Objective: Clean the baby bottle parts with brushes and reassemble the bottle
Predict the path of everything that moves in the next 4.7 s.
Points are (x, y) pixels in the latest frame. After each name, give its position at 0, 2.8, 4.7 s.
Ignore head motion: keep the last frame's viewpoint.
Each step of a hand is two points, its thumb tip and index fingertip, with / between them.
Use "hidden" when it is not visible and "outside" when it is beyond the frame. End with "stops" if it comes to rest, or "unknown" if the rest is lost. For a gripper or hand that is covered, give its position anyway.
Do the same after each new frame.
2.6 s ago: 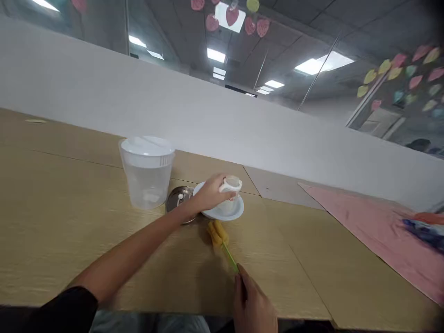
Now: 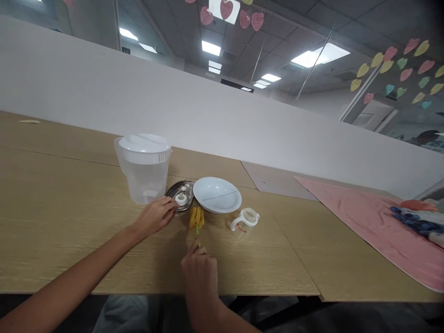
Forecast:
clear baby bottle with white handles: (245, 223) (236, 221) (234, 224)
yellow sponge brush with green handle: (198, 228) hidden (265, 186)
left hand: (174, 209)/(180, 208) (231, 223)/(236, 205) (187, 213)/(190, 212)

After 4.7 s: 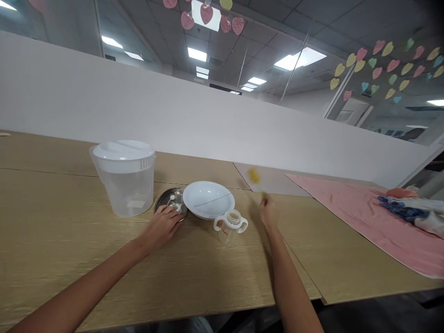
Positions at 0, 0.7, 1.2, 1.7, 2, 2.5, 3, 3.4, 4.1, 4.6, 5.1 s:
yellow sponge brush with green handle: (259, 186) (277, 176) (258, 184) (244, 200) (239, 200) stops
thin wire straw brush: (212, 201) (212, 201) (212, 201) (212, 201) (212, 201) (212, 201) (212, 201) (214, 200) (210, 182) (210, 177) (259, 167)
clear straw insert with round disc: (173, 197) (173, 197) (173, 197) (173, 197) (173, 197) (173, 197) (172, 200) (171, 194) (212, 169) (213, 168) (218, 175)
left hand: (181, 221)/(185, 220) (182, 221)/(186, 220) (182, 221)/(186, 220) (182, 221)/(186, 219) (181, 216)/(182, 214) (175, 212)/(175, 207) (168, 207)/(173, 204) (170, 189)/(178, 184) (210, 170)/(209, 158) (216, 172)/(213, 159) (218, 179)/(219, 162)
right hand: (274, 198)/(277, 191) (271, 197)/(273, 190) (270, 196)/(271, 200) (256, 206)/(255, 207) (247, 208)/(245, 210) (233, 189)/(234, 192) (231, 195)/(233, 193) (230, 196)/(231, 195) (211, 188)/(209, 189) (206, 187)/(207, 189) (276, 157)/(259, 165)

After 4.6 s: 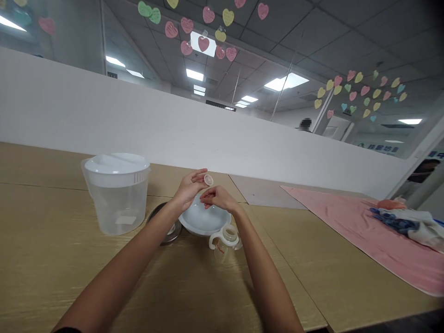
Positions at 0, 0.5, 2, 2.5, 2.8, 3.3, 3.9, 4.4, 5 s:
thin wire straw brush: (205, 190) (252, 180) (235, 187) (242, 185) (221, 192) (219, 190) hidden hidden (211, 181)
clear straw insert with round disc: (208, 180) (213, 187) (212, 186) (214, 188) (207, 180) (208, 182) (204, 184) (209, 189) (205, 182)
left hand: (211, 185)/(208, 171) (213, 192)/(214, 174) (209, 186)/(216, 167) (213, 187)/(219, 169) (206, 180)/(211, 162) (208, 180)/(211, 161) (207, 186)/(218, 167) (208, 189)/(219, 170) (211, 182)/(210, 158)
right hand: (201, 200)/(202, 202) (269, 170)/(253, 177) (246, 185)/(238, 186) (257, 181)/(248, 183) (236, 190)/(229, 193) (230, 189)/(222, 192) (210, 181)/(207, 189) (215, 175)/(211, 178) (212, 180)/(210, 181)

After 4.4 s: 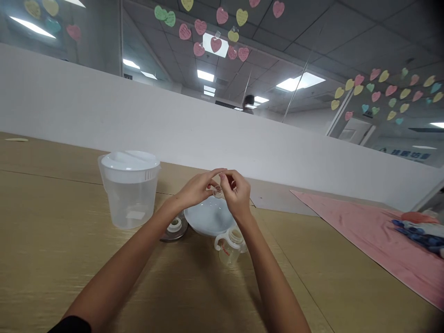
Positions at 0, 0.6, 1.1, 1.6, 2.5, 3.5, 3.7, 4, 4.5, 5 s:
clear baby bottle with white handles: (231, 247) (231, 247) (231, 247) (231, 247) (231, 247) (231, 248) (221, 250) (217, 250) (224, 261) (223, 259)
thin wire straw brush: hidden (219, 182) (222, 182) (232, 176) (289, 165) hidden hidden hidden hidden hidden
clear straw insert with round disc: (216, 190) (214, 183) (220, 184) (225, 179) (225, 189) (217, 204) (230, 220) (232, 229) (242, 263) hidden
left hand: (215, 189)/(228, 171) (219, 183)/(218, 158) (221, 185)/(222, 160) (219, 183)/(224, 164) (215, 192)/(218, 197) (207, 204)/(211, 204) (217, 210)/(221, 210) (221, 218)/(225, 217) (228, 241)/(233, 243) (222, 241)/(224, 237)
right hand: (223, 176)/(219, 178) (220, 180)/(217, 181) (225, 182)/(220, 184) (242, 171)/(237, 172) (318, 161)/(315, 162) (237, 226)/(233, 223) (216, 245)/(226, 225) (210, 246)/(222, 224) (239, 248)/(233, 246) (248, 267)/(241, 267)

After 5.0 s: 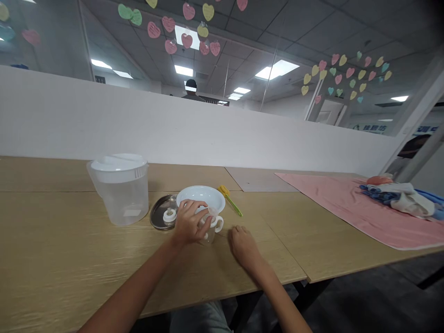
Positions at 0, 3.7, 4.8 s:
clear baby bottle with white handles: (210, 228) (221, 215) (211, 222)
clear straw insert with round disc: hidden (222, 205) (212, 214)
white screw collar with nipple: (169, 216) (187, 187) (220, 200)
left hand: (210, 217)/(212, 214) (182, 189)/(184, 186) (213, 228)/(207, 197)
right hand: (237, 237)/(232, 238) (259, 178)/(263, 163) (217, 197)/(222, 196)

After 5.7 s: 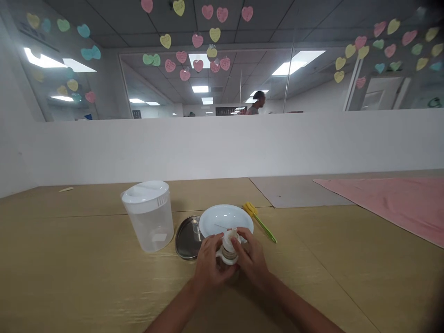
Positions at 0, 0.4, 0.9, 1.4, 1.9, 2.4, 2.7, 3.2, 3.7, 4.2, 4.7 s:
clear baby bottle with white handles: (228, 259) (223, 256) (221, 265) (222, 267) (222, 258) (221, 263) stops
white screw collar with nipple: (230, 240) (227, 238) (225, 250) stops
clear dome bottle cap: (196, 226) (196, 226) (196, 226) (196, 226) (196, 226) (196, 226) (196, 226) (196, 226) (196, 226) (195, 229) (204, 229)
left hand: (233, 263)/(223, 236) (229, 263)/(219, 233) (230, 264)/(220, 232) (229, 265)/(219, 245) (228, 261)/(219, 245) (231, 262)/(219, 238) (229, 261)/(220, 242) (229, 263)/(219, 238) (222, 266)/(218, 235) (196, 232)/(198, 223) (199, 241)/(193, 236)
right hand: (234, 239)/(232, 233) (234, 235)/(228, 232) (230, 249)/(226, 242) (227, 252)/(228, 244) (227, 257)/(227, 239) (235, 248)/(233, 248) (232, 265)/(227, 261) (228, 255)/(227, 235) (218, 253)/(223, 241) (220, 253)/(222, 243) (218, 259)/(226, 233)

